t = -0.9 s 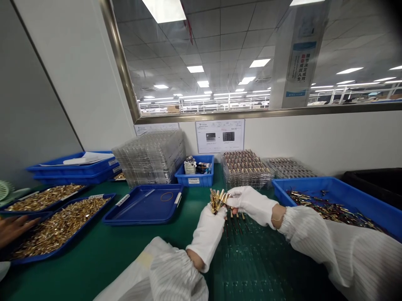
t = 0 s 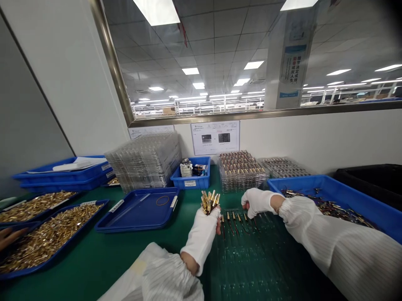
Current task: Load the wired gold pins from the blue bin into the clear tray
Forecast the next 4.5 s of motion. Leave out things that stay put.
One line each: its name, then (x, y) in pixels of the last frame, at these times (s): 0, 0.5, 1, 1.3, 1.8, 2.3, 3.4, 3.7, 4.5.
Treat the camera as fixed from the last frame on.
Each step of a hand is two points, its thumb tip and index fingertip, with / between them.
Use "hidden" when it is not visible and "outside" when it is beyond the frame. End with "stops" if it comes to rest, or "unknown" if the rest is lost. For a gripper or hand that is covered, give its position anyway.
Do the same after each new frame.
wired gold pin: hidden hidden hidden hidden hidden (222, 200) (250, 192) (261, 208) (261, 212)
right hand: (253, 220)/(247, 213) (259, 215)/(253, 211) (223, 211)/(218, 207) (224, 206)/(219, 196) (223, 206)/(220, 201) (225, 202)/(226, 202) (251, 195)/(251, 194) (268, 215)/(264, 211) (264, 213)/(266, 209)

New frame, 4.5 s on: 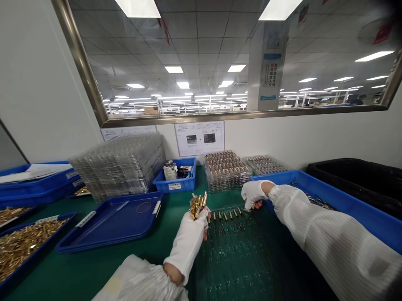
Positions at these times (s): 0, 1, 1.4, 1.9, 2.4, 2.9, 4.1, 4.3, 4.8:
bunch of wired gold pins: (198, 206) (204, 211) (206, 211) (207, 227) (210, 212) (197, 202) (192, 199) (187, 196) (189, 196)
left hand: (208, 206)/(207, 214) (219, 212)/(222, 218) (215, 214)/(221, 221) unknown
right hand: (248, 211)/(250, 206) (216, 199)/(213, 199) (211, 189)/(208, 191) (206, 259)/(188, 229) (201, 232)/(198, 222) (205, 215)/(202, 208) (219, 186)/(220, 187) (217, 203)/(214, 202) (220, 242)/(212, 250)

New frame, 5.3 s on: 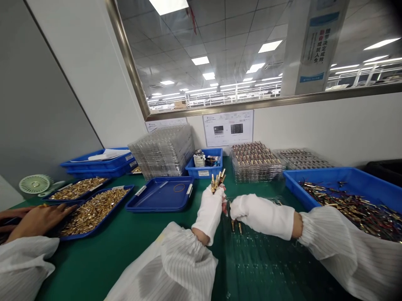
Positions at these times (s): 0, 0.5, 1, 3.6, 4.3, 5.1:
bunch of wired gold pins: (217, 181) (216, 181) (220, 184) (248, 200) (234, 195) (215, 188)
left hand: (225, 187)/(224, 187) (224, 187)/(223, 187) (226, 187)/(227, 191) (260, 208)/(264, 215) (247, 200)/(247, 204) (225, 190)/(225, 191)
right hand: (241, 218)/(233, 224) (244, 226)/(239, 226) (238, 219)/(242, 226) (263, 199)/(261, 197) (272, 191)/(268, 190) unknown

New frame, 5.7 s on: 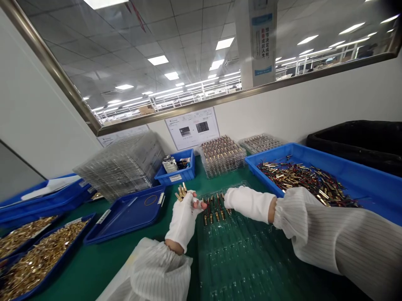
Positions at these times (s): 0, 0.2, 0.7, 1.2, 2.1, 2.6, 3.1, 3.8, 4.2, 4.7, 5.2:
bunch of wired gold pins: (182, 193) (183, 193) (183, 193) (185, 192) (189, 193) (190, 193) (207, 205) stops
wired gold pin: hidden hidden hidden hidden hidden hidden hidden hidden hidden (219, 199) (227, 189)
left hand: (194, 192)/(194, 195) (196, 194)/(196, 195) (195, 192)/(197, 195) (197, 193)/(199, 196) (200, 194)/(202, 199) (200, 195)/(204, 199) (219, 210)/(222, 219) (217, 219)/(219, 220) (219, 225)/(226, 224) (220, 206)/(222, 216) (221, 208)/(225, 224)
right hand: (228, 204)/(228, 206) (228, 202)/(227, 204) (236, 205)/(229, 203) (230, 207)/(228, 207) (236, 208)/(233, 207) (237, 203)/(226, 202) (216, 204)/(210, 190) (219, 207)/(208, 190) (219, 213)/(215, 212) (223, 205)/(220, 200) (230, 190)/(228, 189)

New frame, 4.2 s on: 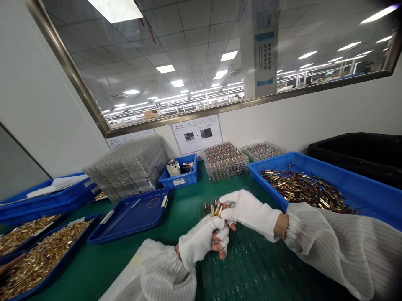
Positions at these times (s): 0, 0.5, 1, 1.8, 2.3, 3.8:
bunch of wired gold pins: (216, 210) (214, 207) (215, 208) (222, 209) (224, 208) hidden
wired gold pin: hidden (224, 203) (231, 193) (252, 209) hidden hidden
left hand: (224, 228)/(231, 227) (224, 209)/(227, 220) (226, 212)/(229, 228) (222, 214)/(227, 216) (223, 208)/(227, 223) (203, 200)/(208, 201)
right hand: (223, 216)/(220, 215) (228, 209)/(225, 204) (234, 194)/(232, 194) (258, 208)/(252, 212) (230, 211)/(227, 210) (224, 246)/(216, 247)

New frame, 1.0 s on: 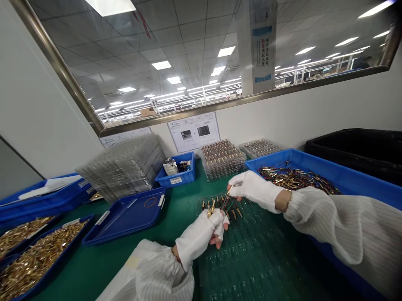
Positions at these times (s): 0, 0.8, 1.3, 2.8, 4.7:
bunch of wired gold pins: (212, 207) (219, 207) (221, 207) hidden hidden
wired gold pin: (228, 191) (249, 207) hidden hidden hidden
left hand: (222, 210)/(226, 226) (219, 212)/(224, 214) (220, 206)/(224, 222) (200, 198)/(205, 199) (283, 178)/(278, 174)
right hand: (231, 192)/(229, 192) (256, 205)/(250, 209) (227, 210)/(223, 209) (221, 245)/(213, 246) (308, 199)/(286, 162)

